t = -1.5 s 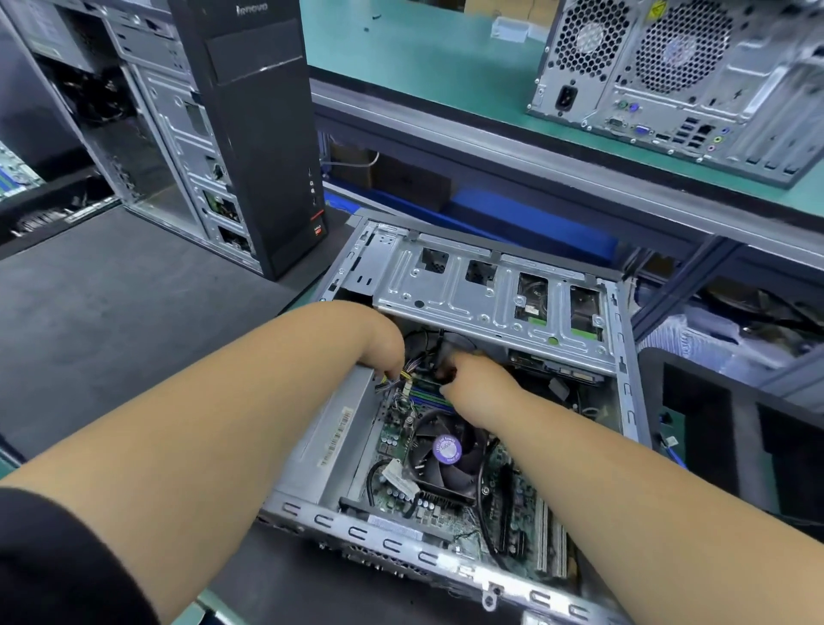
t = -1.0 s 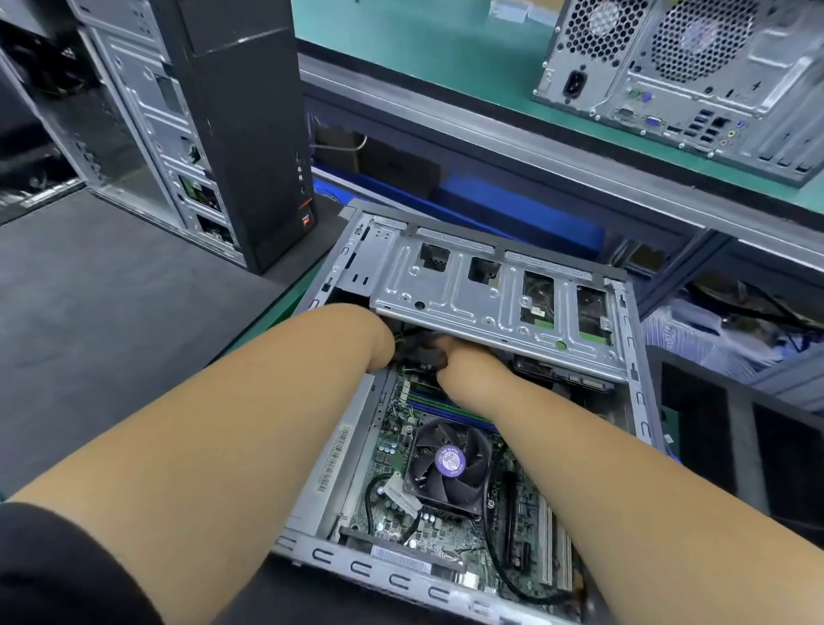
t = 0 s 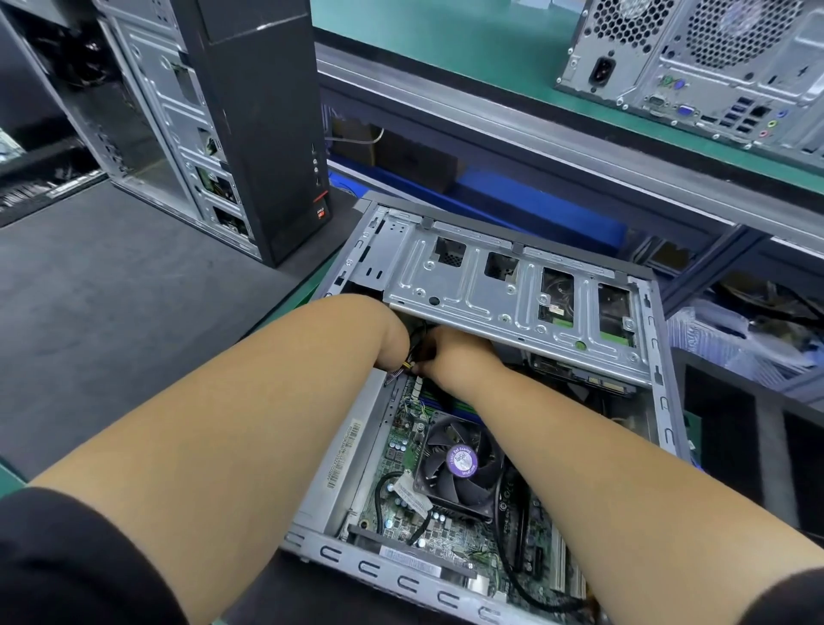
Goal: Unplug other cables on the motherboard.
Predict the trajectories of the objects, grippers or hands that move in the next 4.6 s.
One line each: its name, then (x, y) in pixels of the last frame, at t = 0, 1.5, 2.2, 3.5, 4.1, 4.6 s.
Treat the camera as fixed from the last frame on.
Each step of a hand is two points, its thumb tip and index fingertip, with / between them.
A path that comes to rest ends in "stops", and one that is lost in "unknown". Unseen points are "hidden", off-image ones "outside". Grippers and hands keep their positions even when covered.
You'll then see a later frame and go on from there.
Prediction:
left hand: (377, 361)/(373, 367) (366, 353)/(360, 361) (368, 353)/(361, 366) (377, 361)/(371, 370) (408, 382)/(422, 380) (420, 378)/(438, 381)
right hand: (411, 369)/(419, 358) (401, 406)/(409, 405) (404, 399)/(415, 401) (419, 383)/(431, 397) (511, 446)/(497, 430) (527, 426)/(501, 408)

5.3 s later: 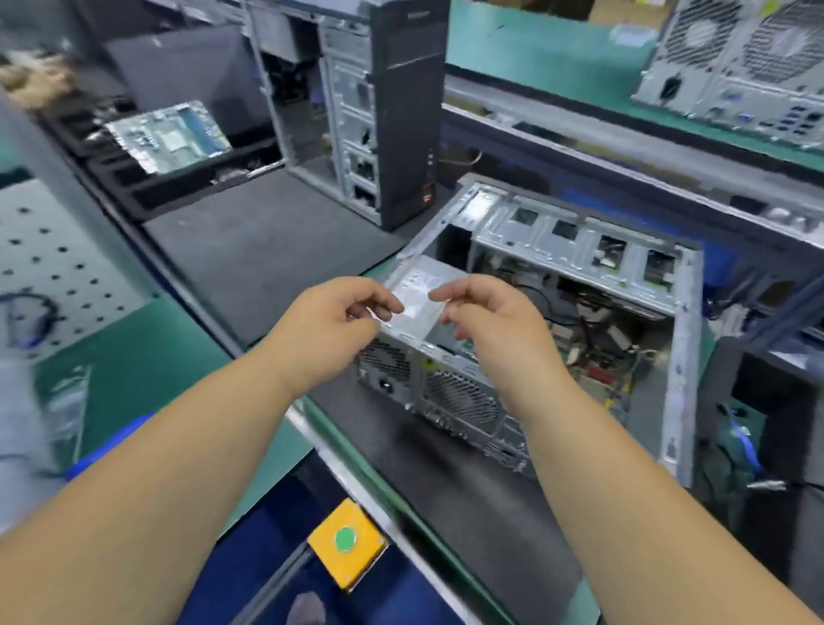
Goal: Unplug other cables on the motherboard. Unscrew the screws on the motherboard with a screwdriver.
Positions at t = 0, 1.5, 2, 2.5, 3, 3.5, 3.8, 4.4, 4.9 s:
yellow and black screwdriver: hidden (188, 446) (224, 345) (475, 282) (599, 368) (610, 359) (609, 341) (613, 334) (593, 341)
left hand: (366, 324)/(402, 311) (158, 452)/(176, 441) (212, 306)/(208, 318) (425, 262)/(424, 271) (517, 331)/(517, 331) (516, 338)/(514, 343) (538, 350)/(536, 346) (568, 354)/(577, 361) (562, 348)/(583, 347)
right hand: (453, 309)/(433, 296) (216, 389)/(181, 383) (265, 346)/(244, 333) (491, 291)/(505, 292) (603, 358)/(616, 364) (620, 353)/(631, 359) (616, 332)/(628, 338) (605, 322)/(621, 327) (602, 324)/(610, 326)

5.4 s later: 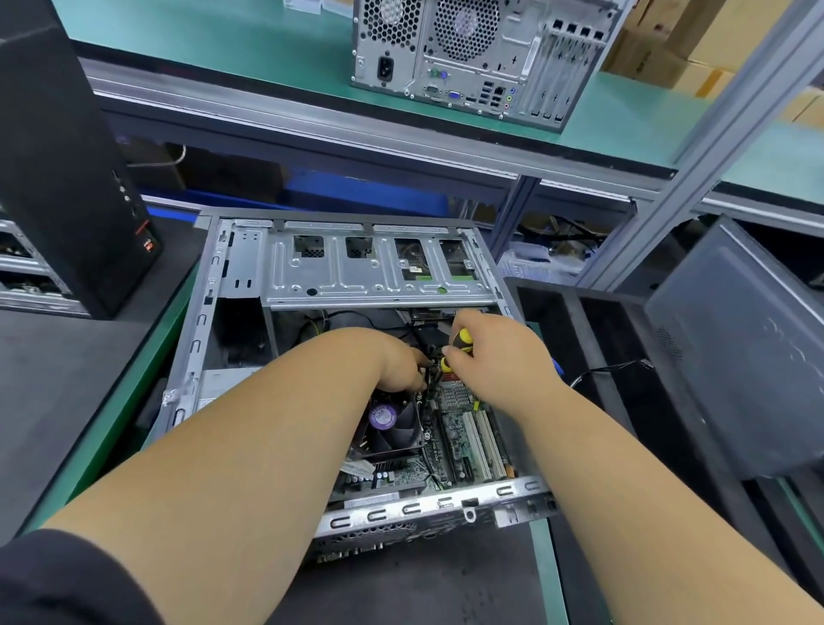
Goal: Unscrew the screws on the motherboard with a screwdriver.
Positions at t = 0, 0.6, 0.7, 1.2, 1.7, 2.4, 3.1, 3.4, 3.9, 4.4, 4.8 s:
right hand: (447, 343)/(456, 342) (436, 330)/(456, 330) (438, 331)/(456, 328) (442, 335)/(449, 330) (444, 330)/(454, 319) (454, 335)/(457, 325) (439, 325)/(455, 327) (456, 332)/(458, 326) (452, 335)/(457, 325) (443, 337)/(462, 327) (453, 339)/(462, 332)

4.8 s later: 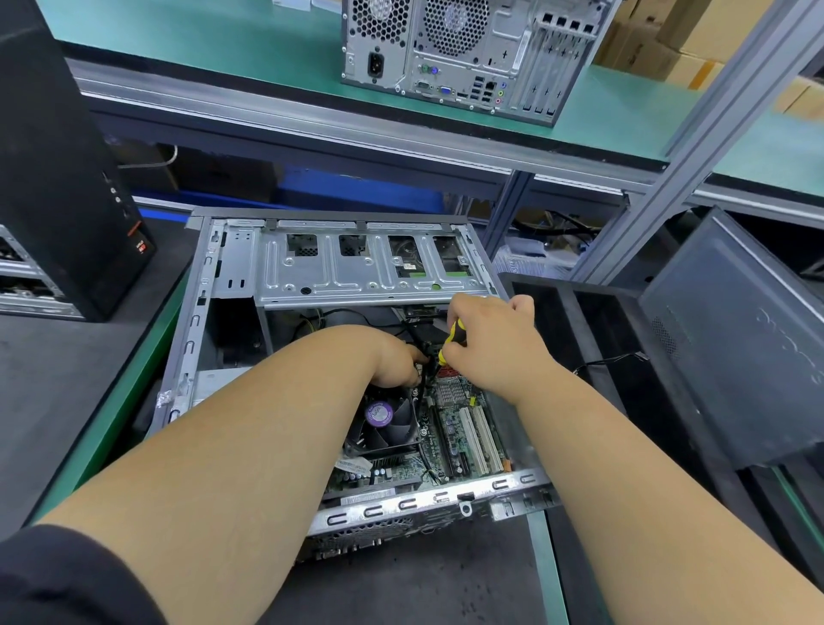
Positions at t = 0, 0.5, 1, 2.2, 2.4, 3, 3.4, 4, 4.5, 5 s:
yellow and black screwdriver: (444, 356) (444, 356) (444, 356) (446, 356) (447, 358) (445, 357) (444, 355) (449, 351) (498, 320) (563, 319)
small metal screw: hidden hidden hidden hidden hidden hidden hidden hidden (445, 351) (473, 343)
left hand: (414, 373)/(427, 351) (415, 375)/(426, 351) (414, 375)/(426, 353) (415, 374)/(426, 351) (413, 374)/(425, 351) (414, 375)/(426, 353) (414, 375)/(424, 352) (415, 373)/(425, 350) (433, 387)/(424, 344) (477, 347)/(465, 353)
right hand: (448, 335)/(456, 328) (449, 334)/(455, 329) (437, 328)/(453, 328) (441, 323)/(451, 318) (453, 337)/(450, 324) (451, 337)/(449, 325) (440, 332)/(449, 317) (459, 332)/(452, 323) (526, 299)/(519, 289) (606, 301)/(605, 292)

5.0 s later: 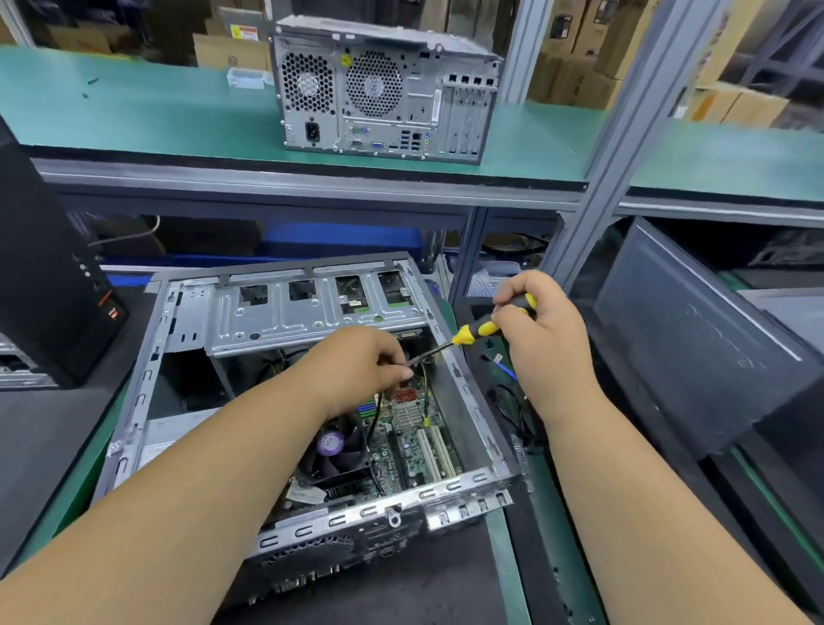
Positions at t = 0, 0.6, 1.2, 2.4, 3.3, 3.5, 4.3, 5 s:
yellow and black screwdriver: (469, 334) (617, 350) (598, 346) (436, 359) (423, 370) stops
left hand: (410, 369)/(399, 376) (592, 450)/(590, 449) (560, 388)/(554, 388) (437, 404)/(421, 400) (386, 395)/(403, 391) (386, 396)/(420, 388) (396, 407)/(429, 393) (397, 411)/(429, 394)
right hand: (504, 314)/(497, 306) (645, 348)/(643, 330) (614, 335)/(622, 327) (437, 347)/(431, 343) (419, 353)/(412, 353) (424, 353)/(416, 353) (423, 358)/(415, 355) (431, 359)/(413, 359)

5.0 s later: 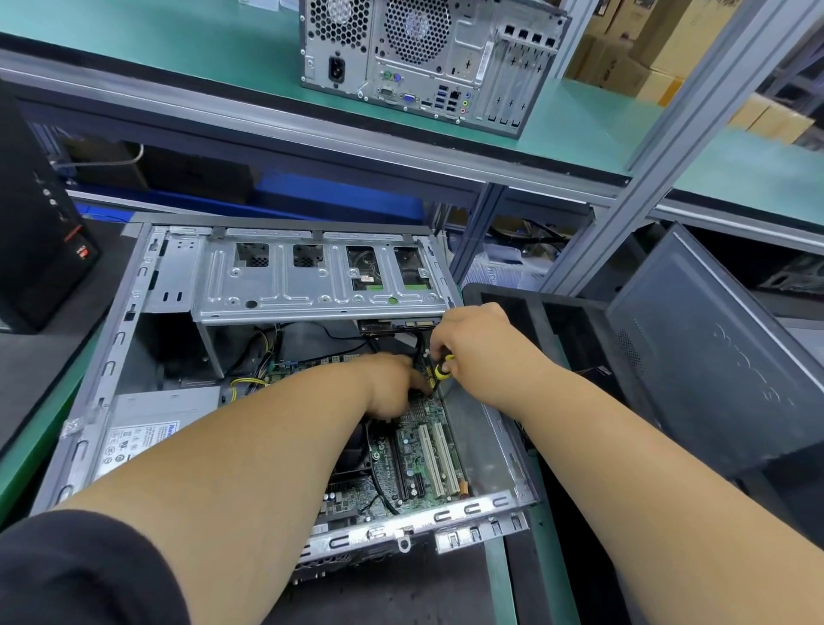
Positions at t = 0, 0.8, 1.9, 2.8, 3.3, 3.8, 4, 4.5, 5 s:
yellow and black screwdriver: (442, 370) (440, 368) (440, 366) (440, 351) stops
left hand: (400, 403)/(435, 387) (398, 402)/(432, 390) (442, 386)/(442, 378) (437, 368)/(446, 366) (443, 376)/(448, 363) (442, 380)/(443, 365) (437, 374)/(438, 373) (440, 375)/(439, 358) (441, 376)/(441, 361)
right hand: (449, 354)/(428, 351) (442, 351)/(428, 335) (428, 348)/(429, 332) (445, 339)/(445, 328) (446, 345)/(437, 320) (431, 343)/(435, 326) (441, 345)/(428, 322) (456, 345)/(431, 320) (438, 343)/(440, 328)

